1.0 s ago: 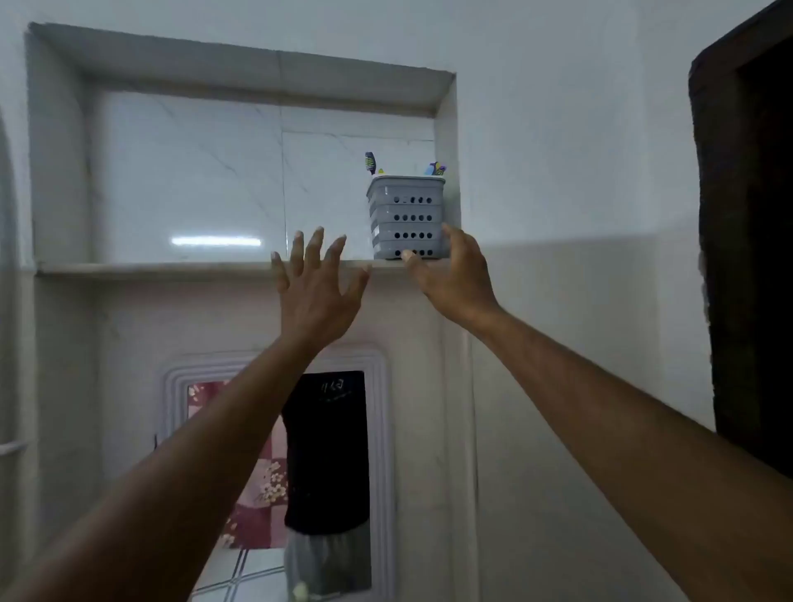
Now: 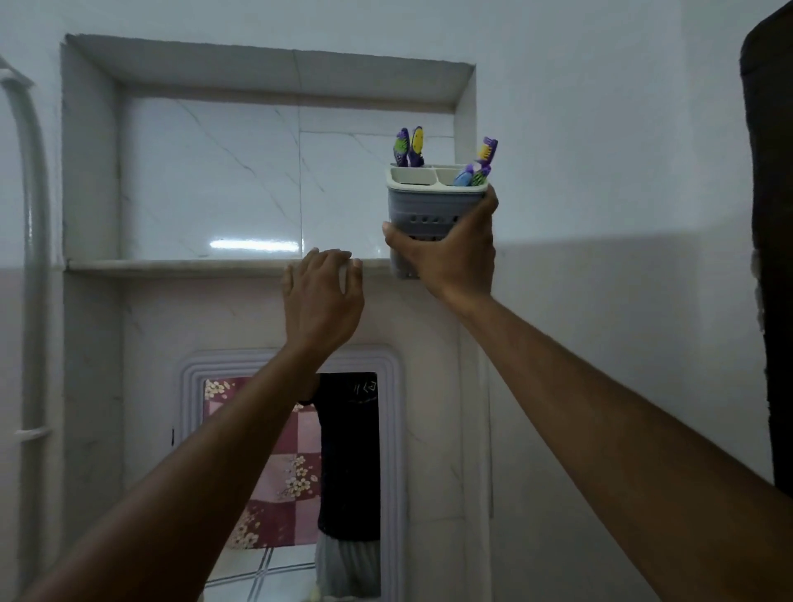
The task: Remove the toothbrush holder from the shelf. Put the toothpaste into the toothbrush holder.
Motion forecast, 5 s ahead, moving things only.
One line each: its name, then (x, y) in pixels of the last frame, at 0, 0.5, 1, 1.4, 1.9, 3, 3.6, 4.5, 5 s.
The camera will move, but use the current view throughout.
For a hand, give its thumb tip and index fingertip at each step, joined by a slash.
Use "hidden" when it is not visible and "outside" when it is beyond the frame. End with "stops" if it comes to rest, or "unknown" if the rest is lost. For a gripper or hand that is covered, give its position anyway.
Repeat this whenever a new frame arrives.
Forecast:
gray perforated toothbrush holder: (436, 217) (454, 381) outside outside outside outside outside outside outside
left hand: (354, 260)/(349, 256) (362, 410)/(353, 389) outside outside outside outside outside outside outside
right hand: (385, 226)/(478, 185) (406, 394)/(487, 348) outside outside outside outside outside outside outside

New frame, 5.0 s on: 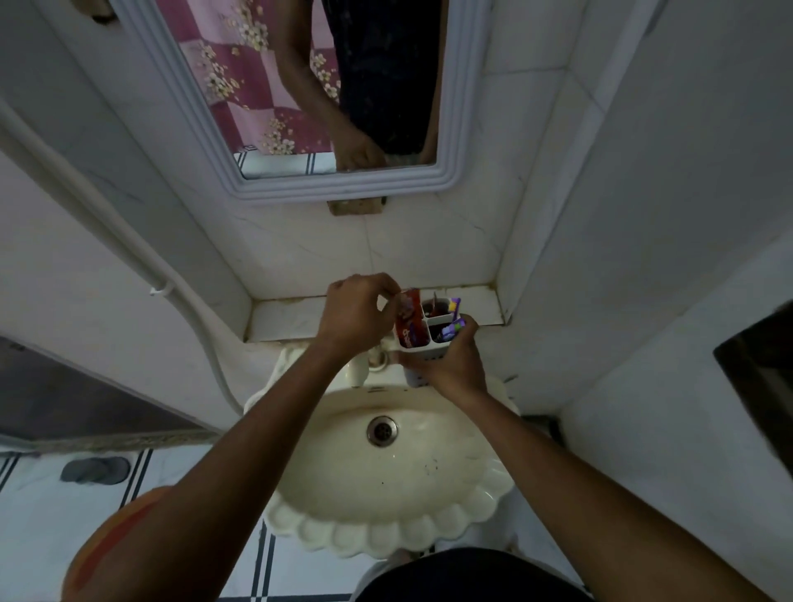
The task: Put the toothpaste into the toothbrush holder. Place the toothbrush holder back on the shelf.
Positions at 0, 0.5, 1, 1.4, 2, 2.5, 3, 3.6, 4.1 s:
gray perforated toothbrush holder: (429, 340) (429, 339) (443, 310) (487, 215) hidden hidden hidden hidden hidden
red toothpaste tube: (410, 318) (411, 322) (423, 280) (470, 147) hidden hidden hidden hidden hidden
purple and red toothpaste tube with white cap: (435, 303) (435, 302) (450, 266) (519, 133) hidden hidden hidden hidden hidden
left hand: (398, 294)/(398, 291) (392, 303)/(396, 302) (373, 260)/(373, 257) (394, 166)/(374, 155) unknown
right hand: (393, 356)/(448, 319) (392, 350)/(456, 315) (409, 316)/(468, 279) (444, 201)/(526, 155) unknown

